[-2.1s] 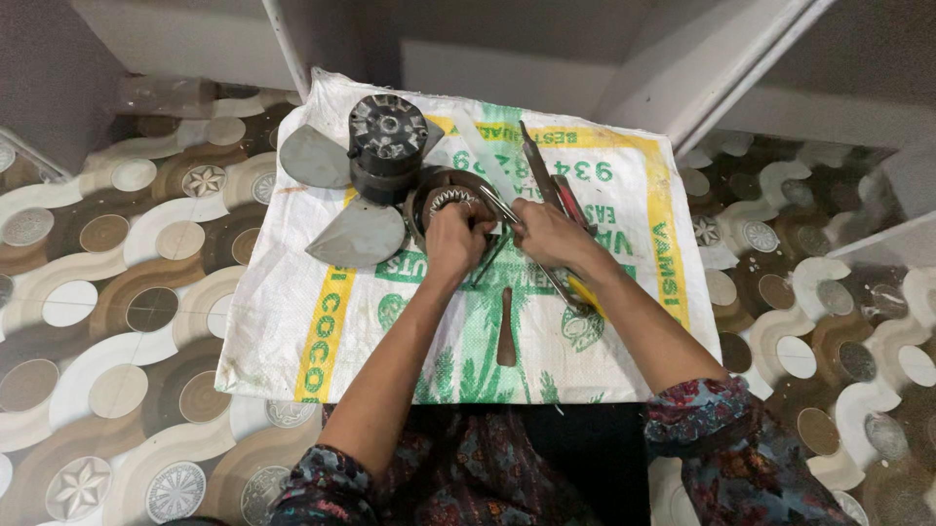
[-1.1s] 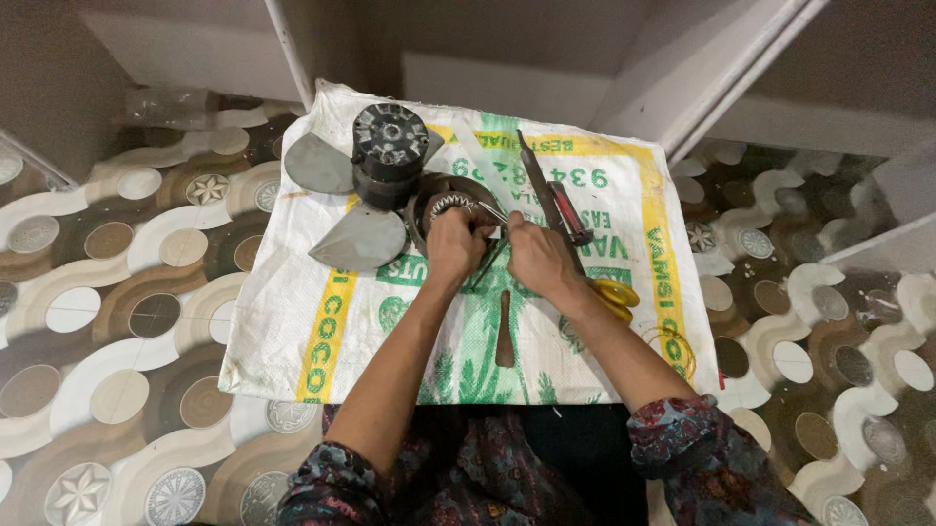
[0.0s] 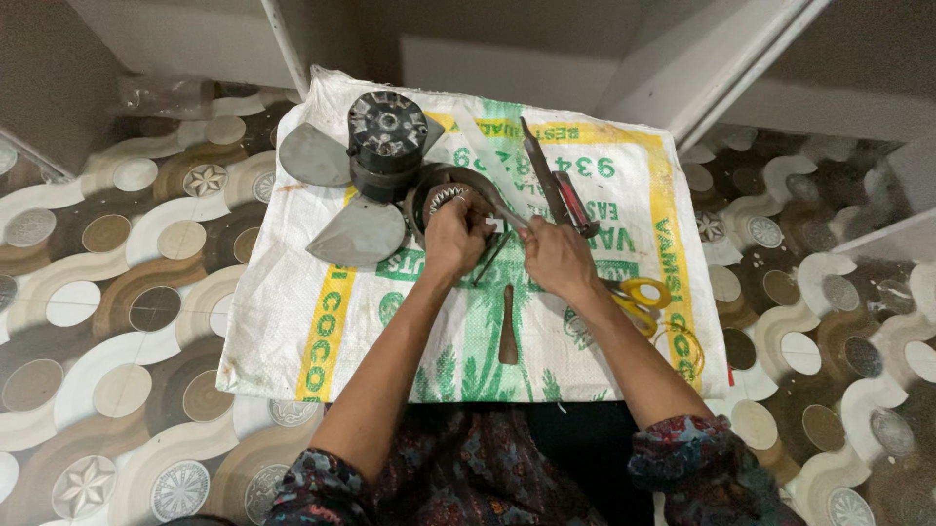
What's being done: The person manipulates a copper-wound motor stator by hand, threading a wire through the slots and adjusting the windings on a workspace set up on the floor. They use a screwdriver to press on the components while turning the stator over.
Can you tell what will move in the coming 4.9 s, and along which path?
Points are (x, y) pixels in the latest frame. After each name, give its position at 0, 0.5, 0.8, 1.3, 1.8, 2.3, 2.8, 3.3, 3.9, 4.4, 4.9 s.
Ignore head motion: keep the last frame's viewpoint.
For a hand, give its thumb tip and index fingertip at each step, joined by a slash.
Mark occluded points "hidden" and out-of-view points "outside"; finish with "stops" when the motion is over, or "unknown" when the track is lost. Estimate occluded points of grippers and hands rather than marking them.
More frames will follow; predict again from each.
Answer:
yellow-handled scissors: (582, 269) (583, 267) (583, 272) (585, 272) (572, 261) (564, 258) (560, 255) (564, 254) (570, 262) (568, 257) (566, 255)
left hand: (488, 227)/(485, 213) (483, 214)/(483, 203) (489, 215)/(487, 197) (483, 219)/(484, 204) (478, 215)/(485, 208) (490, 220)/(489, 209) (495, 249)/(498, 227) (492, 254)/(496, 228) (493, 256)/(497, 230) (495, 255)/(498, 235) (493, 255)/(496, 223)
right hand: (531, 234)/(531, 243) (526, 235)/(524, 236) (527, 229)/(529, 235) (523, 233)/(528, 241) (504, 221)/(524, 226) (503, 221)/(518, 239) (501, 220)/(507, 235) (502, 221)/(503, 233) (514, 226)/(511, 230) (521, 229)/(514, 229) (509, 223)/(510, 241)

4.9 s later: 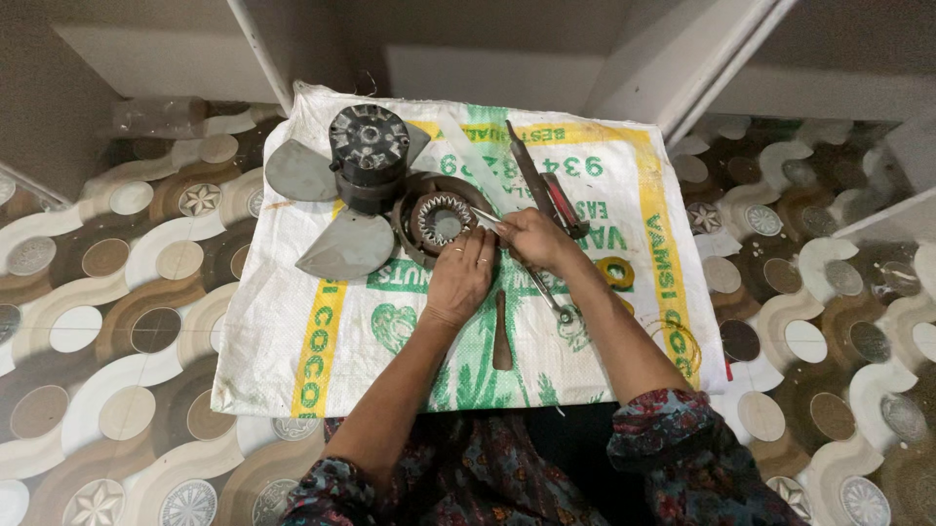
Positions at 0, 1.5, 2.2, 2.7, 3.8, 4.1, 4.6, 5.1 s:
yellow-handled scissors: (559, 257) (568, 257) (571, 254) (573, 252) (571, 245) (569, 245) (573, 241) (580, 232)
right hand: (501, 228)/(503, 245) (509, 216)/(517, 226) (509, 224)/(508, 227) stops

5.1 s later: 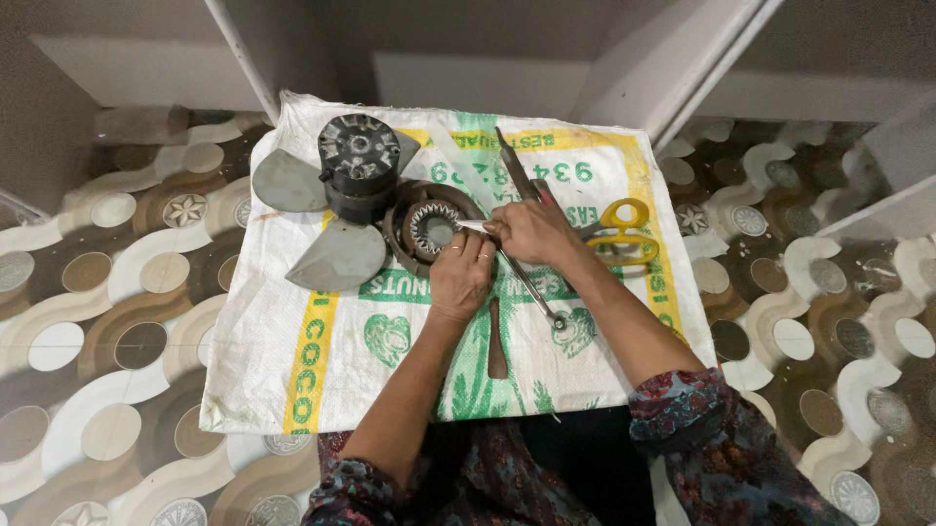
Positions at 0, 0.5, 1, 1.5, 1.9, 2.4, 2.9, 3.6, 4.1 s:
yellow-handled scissors: (570, 234) (555, 231) (560, 238) (558, 238) (557, 275) stops
left hand: (487, 255)/(489, 245) (488, 251)/(489, 247) (488, 253)/(488, 243) (486, 255)/(487, 252) (486, 258)/(484, 236) (469, 239)/(472, 212) (468, 238)/(481, 218) (476, 241)/(473, 227) (478, 263)/(479, 235)
right hand: (496, 222)/(494, 226) (487, 215)/(496, 224) (493, 221)/(495, 227) (493, 217)/(494, 223) (512, 215)/(521, 210) (489, 232)/(489, 230) (483, 242)/(487, 239) (488, 227)/(483, 217) (490, 234)/(491, 215)

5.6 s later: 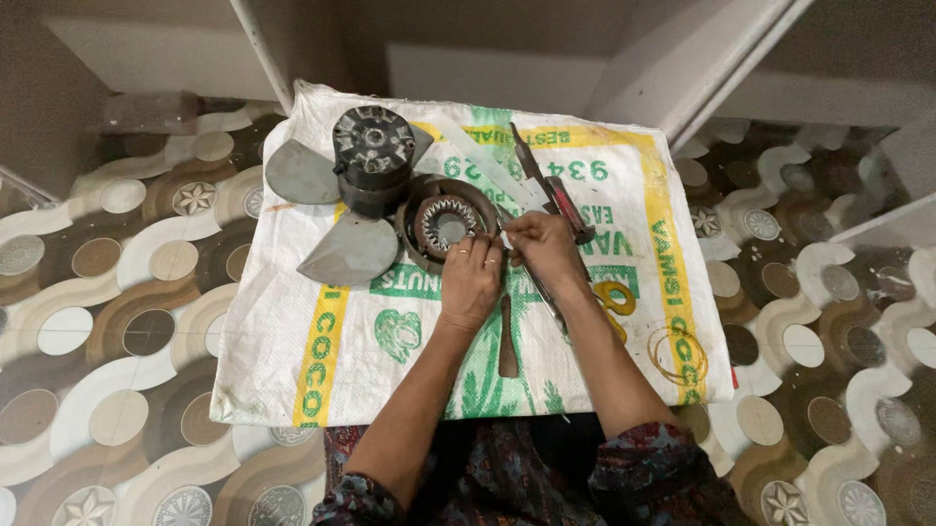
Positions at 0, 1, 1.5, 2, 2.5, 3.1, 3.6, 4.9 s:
left hand: (494, 258)/(496, 240) (492, 257)/(492, 232) (492, 256)/(489, 232) (492, 254)/(491, 234) (496, 258)/(494, 245) (494, 255)/(495, 233) (494, 252)/(494, 230) (482, 232)/(477, 229)
right hand: (507, 232)/(503, 230) (504, 228)/(507, 224) (504, 230)/(506, 226) (528, 216)/(531, 214) (531, 236)/(530, 227) (509, 227)/(509, 223) (499, 227)/(500, 227) (524, 256)/(534, 235)

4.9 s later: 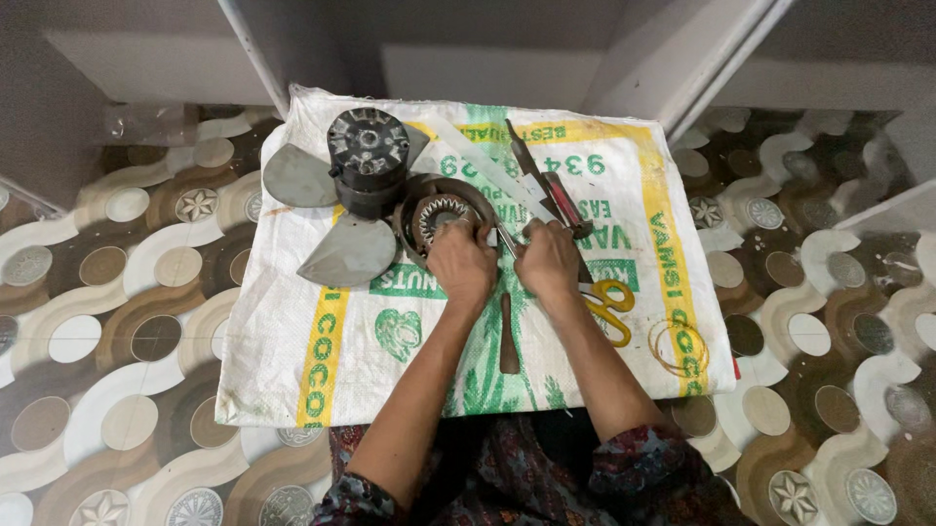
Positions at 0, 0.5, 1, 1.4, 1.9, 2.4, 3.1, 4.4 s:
yellow-handled scissors: (567, 283) (564, 287) (553, 294) (546, 297) (531, 276) (534, 276) stops
long steel wrench: hidden (529, 278) (516, 272) (511, 271) stops
right hand: (524, 254)/(533, 232) (527, 267)/(534, 243) (534, 258)/(534, 251) (519, 277)/(531, 264) (502, 232)/(516, 222) (500, 233)/(514, 233) (507, 243)/(519, 239) (508, 234)/(519, 232)

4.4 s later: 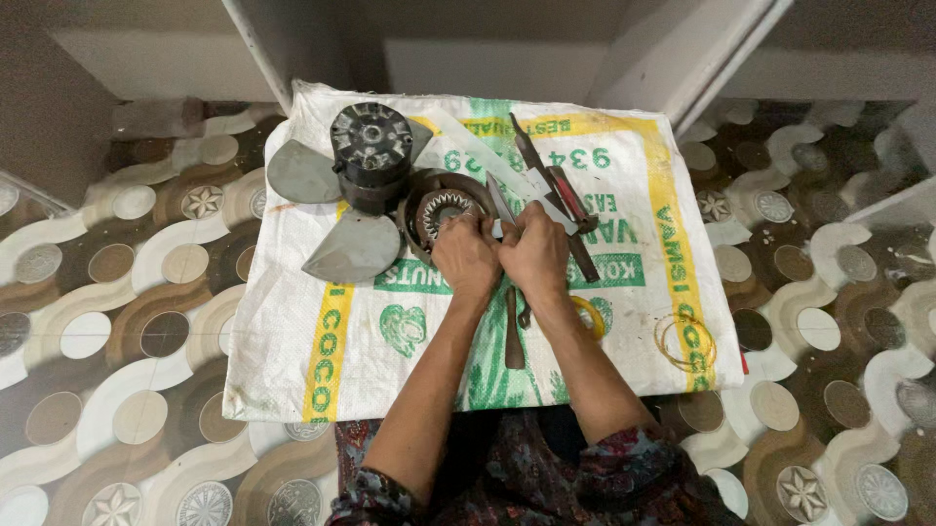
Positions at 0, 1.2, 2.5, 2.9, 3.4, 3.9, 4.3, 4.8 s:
right hand: (511, 231)/(522, 229) (516, 229)/(528, 235) (499, 222)/(500, 206) (501, 224)/(501, 220) stops

